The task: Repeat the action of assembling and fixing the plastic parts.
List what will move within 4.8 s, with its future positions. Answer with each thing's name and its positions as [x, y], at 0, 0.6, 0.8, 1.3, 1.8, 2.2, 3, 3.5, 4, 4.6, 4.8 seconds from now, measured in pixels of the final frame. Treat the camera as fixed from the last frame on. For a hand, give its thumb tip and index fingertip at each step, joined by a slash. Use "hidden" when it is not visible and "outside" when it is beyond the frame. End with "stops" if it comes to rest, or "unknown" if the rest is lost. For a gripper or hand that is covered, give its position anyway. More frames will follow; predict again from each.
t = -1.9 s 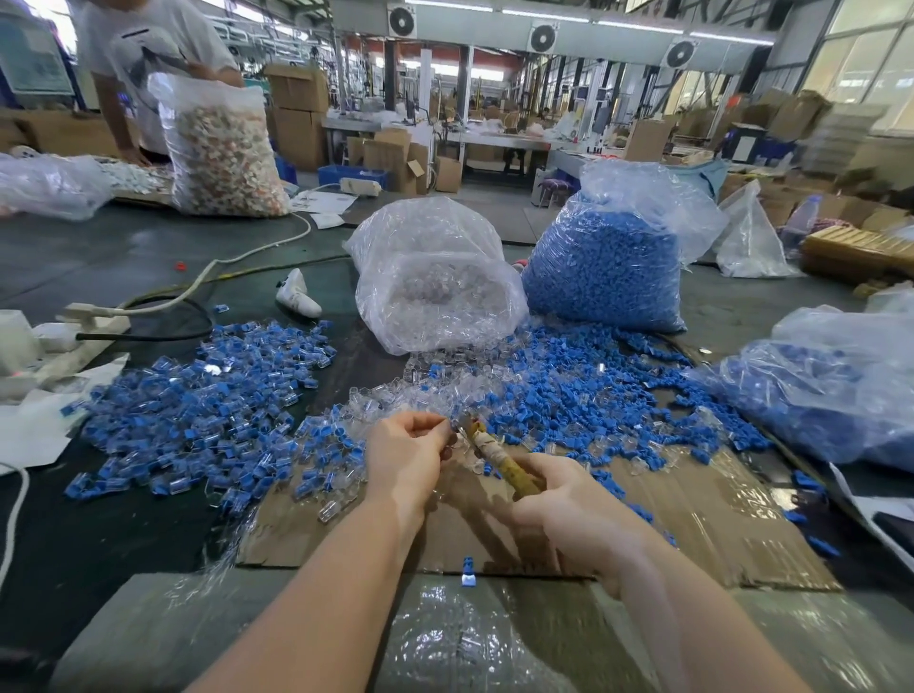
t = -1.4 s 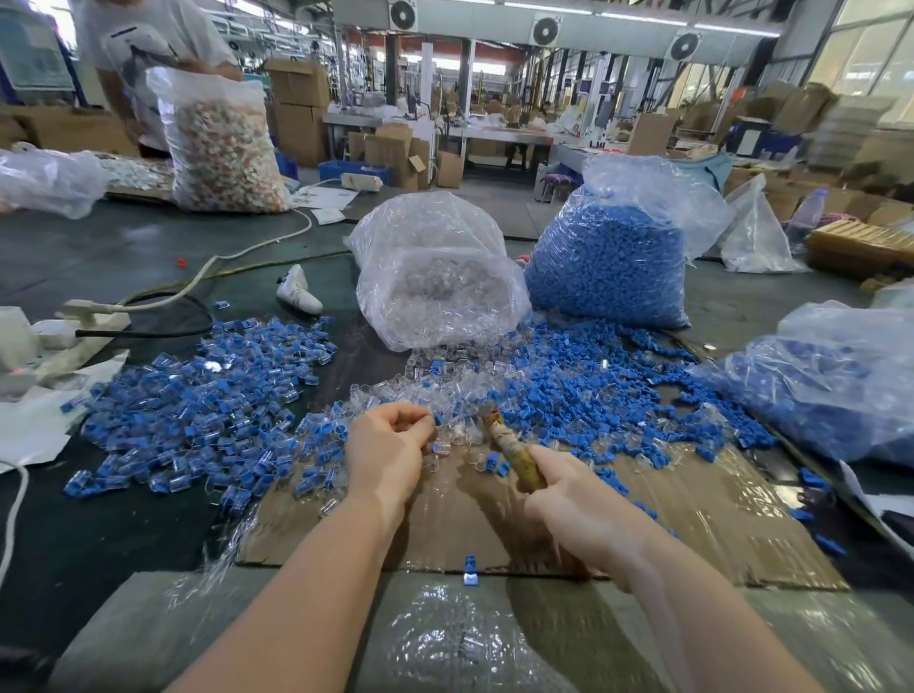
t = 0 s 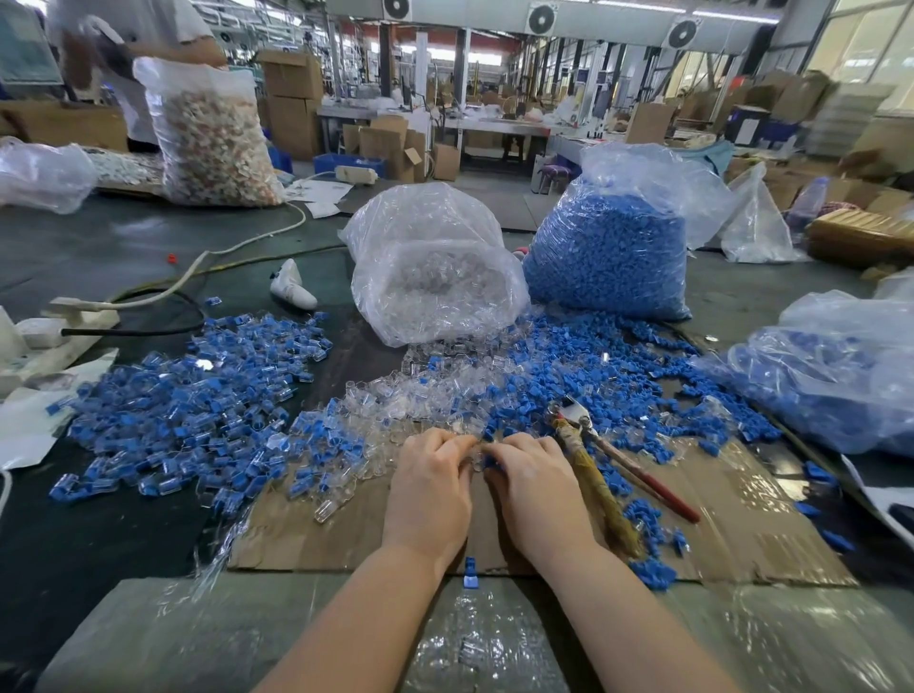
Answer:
pliers with taped yellow and red handles: [603, 467] [603, 467] [603, 467] [603, 467] [603, 467] [603, 467] [603, 467] [603, 467] [603, 467] [603, 467] [587, 452]
small blue plastic clip: hidden hidden hidden hidden hidden [514, 466] [494, 466] [494, 465] [491, 467] [486, 462] [486, 455]
left hand: [470, 447]/[476, 419] [486, 463]/[485, 450] [484, 465]/[483, 454] [485, 465]/[486, 429] [499, 467]/[520, 421] [490, 471]/[496, 461] [474, 460]/[490, 450] [488, 463]/[494, 459] [478, 463]/[492, 457] [479, 455]/[485, 452] [475, 452]/[482, 448]
right hand: [490, 450]/[475, 431] [498, 473]/[493, 465] [499, 471]/[494, 469] [512, 470]/[499, 457] [529, 457]/[514, 452] [524, 460]/[510, 448] [502, 466]/[495, 452] [491, 471]/[486, 453] [494, 471]/[480, 445] [541, 451]/[556, 420] [575, 460]/[636, 429]

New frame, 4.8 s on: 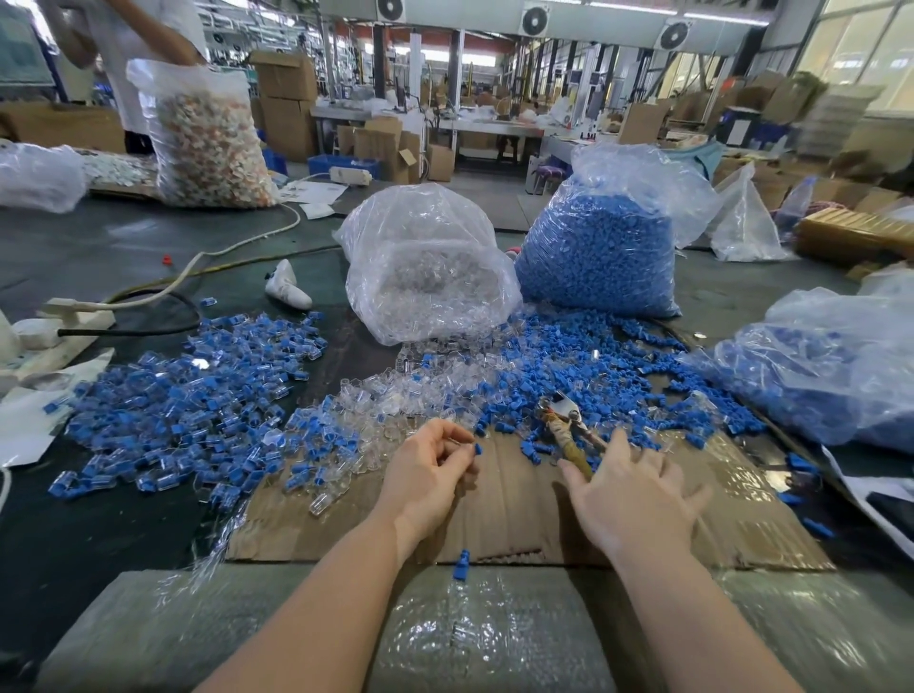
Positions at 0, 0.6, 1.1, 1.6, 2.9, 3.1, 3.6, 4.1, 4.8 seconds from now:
pliers with taped yellow and red handles: [576, 444] [527, 424] [493, 458] [494, 461] [579, 441] [579, 445] [596, 454] stops
small blue plastic clip: [477, 449] [459, 411] [438, 413] [441, 415] hidden hidden hidden hidden hidden
left hand: [467, 445]/[474, 442] [449, 410]/[451, 404] [428, 409]/[434, 404] [430, 411]/[437, 407] [317, 406]/[323, 396] [335, 408]/[331, 387] [456, 437]/[454, 399] [465, 445]/[473, 418] [465, 455]/[471, 438]
right hand: [564, 452]/[623, 422] [523, 442]/[539, 467] [511, 515]/[493, 496] [511, 513]/[488, 503] [580, 453]/[581, 408] [577, 451]/[587, 414] [566, 456]/[596, 416] [527, 438]/[513, 433] [503, 460]/[491, 451]

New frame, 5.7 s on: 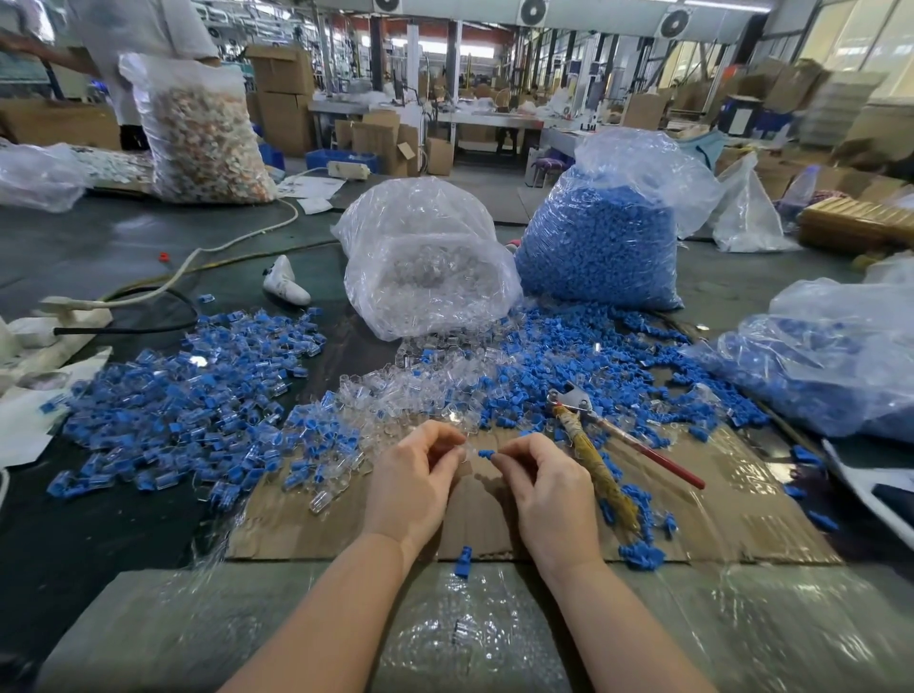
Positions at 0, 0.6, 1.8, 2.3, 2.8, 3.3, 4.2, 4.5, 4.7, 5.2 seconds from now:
pliers with taped yellow and red handles: [603, 456] [603, 456] [603, 456] [603, 456] [585, 441] [546, 425] [502, 454] [501, 454] [505, 459] [510, 464]
small blue plastic clip: [486, 453] [481, 457] [476, 461] [477, 460] [478, 459] [465, 430] [447, 415] [447, 416] hidden hidden
small clear plastic housing: [463, 447] [473, 457] [466, 457] [467, 456] [468, 455] [455, 429] hidden hidden hidden hidden
left hand: [463, 446]/[473, 443] [474, 459]/[483, 455] [474, 457]/[483, 451] [478, 456]/[483, 451] [475, 456]/[480, 449] [459, 434]/[460, 425] [442, 418]/[443, 411] stops
right hand: [493, 452]/[493, 455] [480, 458]/[486, 469] [476, 468]/[466, 447] [477, 468]/[475, 443] [577, 448]/[633, 410] [547, 436]/[562, 450] [515, 502]/[496, 492] [516, 497]/[499, 487] [506, 494]/[500, 492] [516, 494]/[511, 498]

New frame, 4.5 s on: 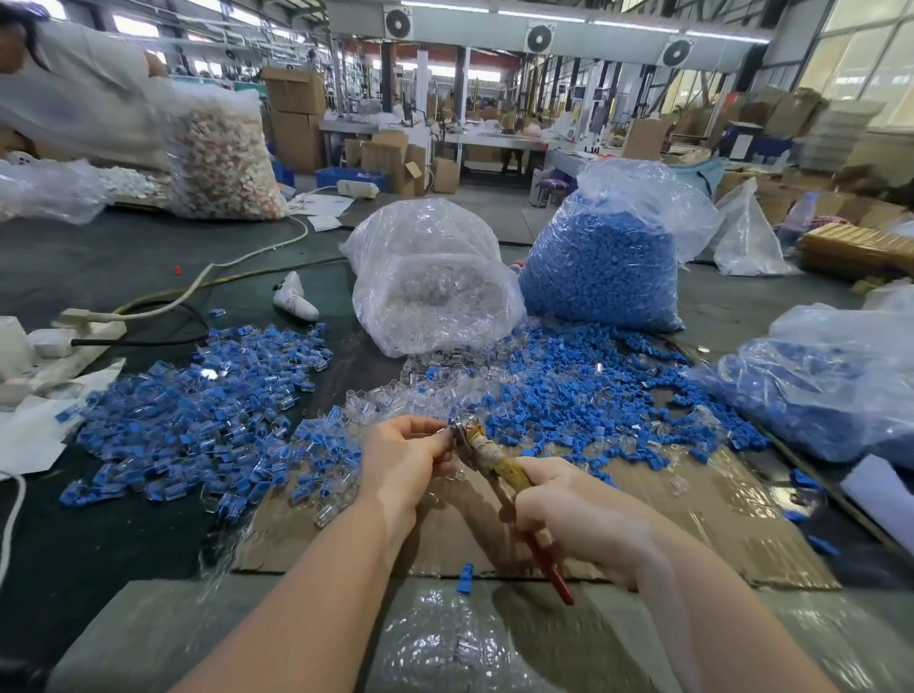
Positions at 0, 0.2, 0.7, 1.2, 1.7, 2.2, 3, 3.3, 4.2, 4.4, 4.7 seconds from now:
pliers with taped yellow and red handles: [508, 473] [512, 477] [516, 481] [514, 478] [595, 451] [618, 468] stops
left hand: [445, 436]/[447, 430] [444, 438]/[448, 430] [450, 437]/[453, 429] [446, 433]/[448, 427] [346, 414]/[354, 401] [411, 433]/[415, 416] [463, 464]/[463, 447] [480, 486]/[486, 454] [471, 475]/[478, 467] [461, 464]/[476, 449] [467, 468]/[476, 460]
right hand: [519, 515]/[502, 505] [509, 512]/[503, 510] [518, 512]/[514, 516] [511, 524]/[505, 511] [571, 461]/[604, 447] [584, 465]/[630, 424] [551, 450]/[537, 451] [463, 465]/[457, 469] [491, 471]/[487, 456] [497, 476]/[489, 458] [482, 475]/[485, 483]

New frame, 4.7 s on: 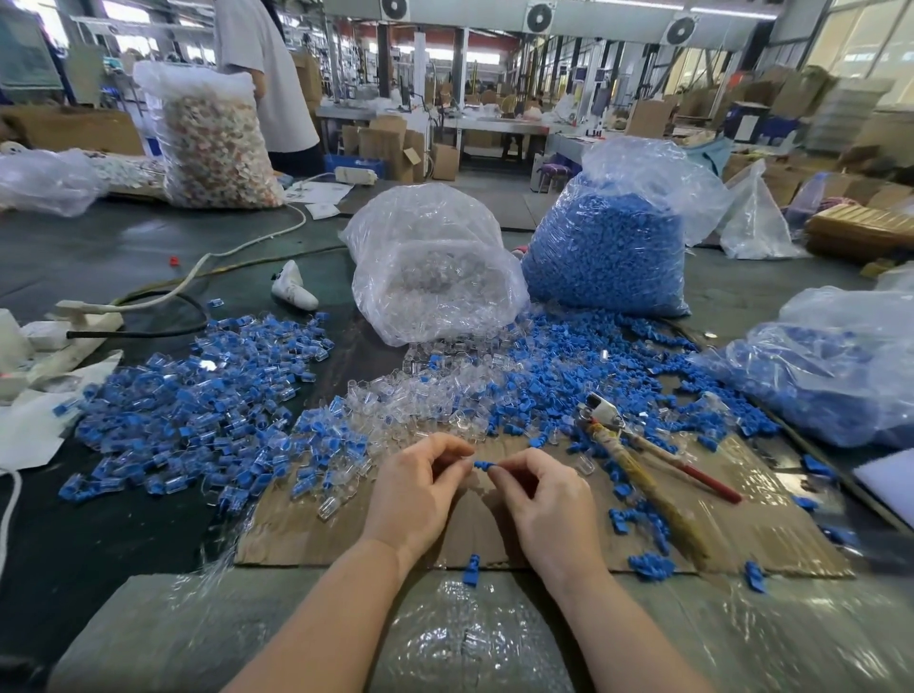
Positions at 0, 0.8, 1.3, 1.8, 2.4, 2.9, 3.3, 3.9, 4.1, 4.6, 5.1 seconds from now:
pliers with taped yellow and red handles: [638, 466] [638, 466] [638, 466] [638, 466] [626, 449] [575, 445] [536, 460] [538, 465] [540, 459] [518, 444] [516, 454]
small blue plastic clip: [483, 464] [483, 471] [484, 473] [481, 470] [480, 459] [481, 443] [482, 457] [484, 456] [481, 450] [457, 406] [458, 414]
left hand: [473, 458]/[482, 450] [475, 464]/[488, 455] [482, 467]/[492, 458] [481, 467]/[484, 459] [476, 454]/[477, 448] [478, 441]/[478, 433] [479, 454]/[479, 446] [478, 454]/[478, 444] [476, 451]/[476, 443] [451, 411]/[451, 407] [449, 418]/[452, 412]
right hand: [488, 465]/[491, 473] [477, 478]/[476, 456] [476, 476]/[477, 461] [576, 446]/[607, 413] [622, 460]/[667, 452] [571, 449]/[604, 441] [510, 464]/[570, 441] [531, 480]/[573, 455] [535, 464]/[570, 446] [520, 483]/[525, 479] [524, 499]/[521, 488]

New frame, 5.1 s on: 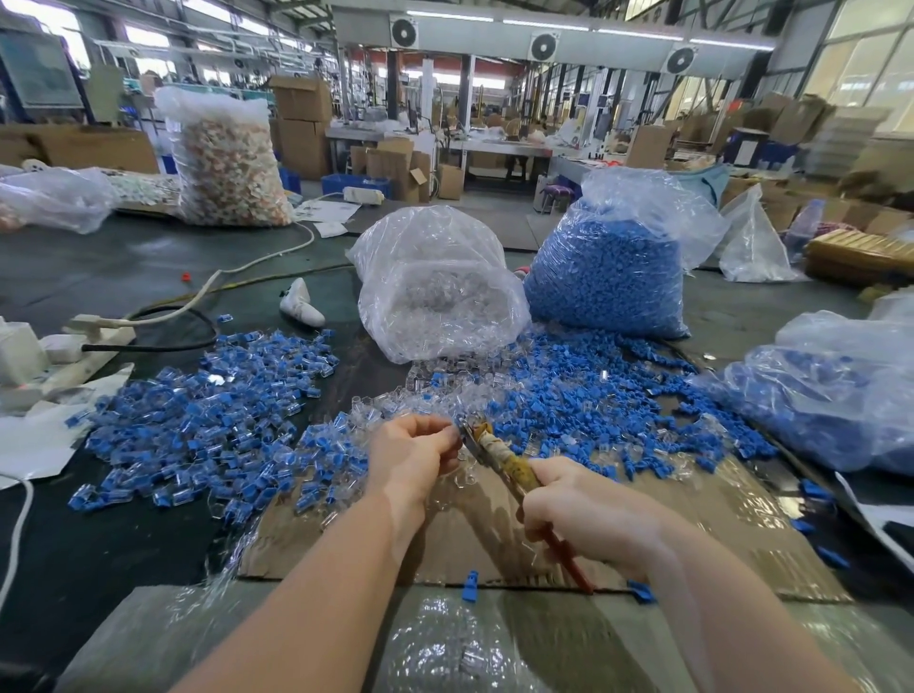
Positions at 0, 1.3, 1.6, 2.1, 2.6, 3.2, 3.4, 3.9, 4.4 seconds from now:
pliers with taped yellow and red handles: [514, 472] [614, 478] stops
small clear plastic housing: hidden [531, 547] [531, 547] [494, 495] hidden hidden hidden [481, 471] [490, 479]
left hand: [450, 435]/[453, 429] [404, 442]/[405, 415] [537, 530]/[547, 497] [514, 496]/[512, 493] [505, 485]/[500, 458] [505, 480]/[505, 458] [492, 472]/[503, 452] [486, 475]/[499, 462] [493, 482]/[504, 468]
right hand: [523, 517]/[520, 506] [580, 475]/[625, 434] [578, 476]/[623, 436] [570, 473]/[603, 429] [538, 461]/[521, 454] [513, 477]/[499, 459] [508, 477]/[503, 467] [518, 480]/[513, 477] [504, 486]/[510, 498]

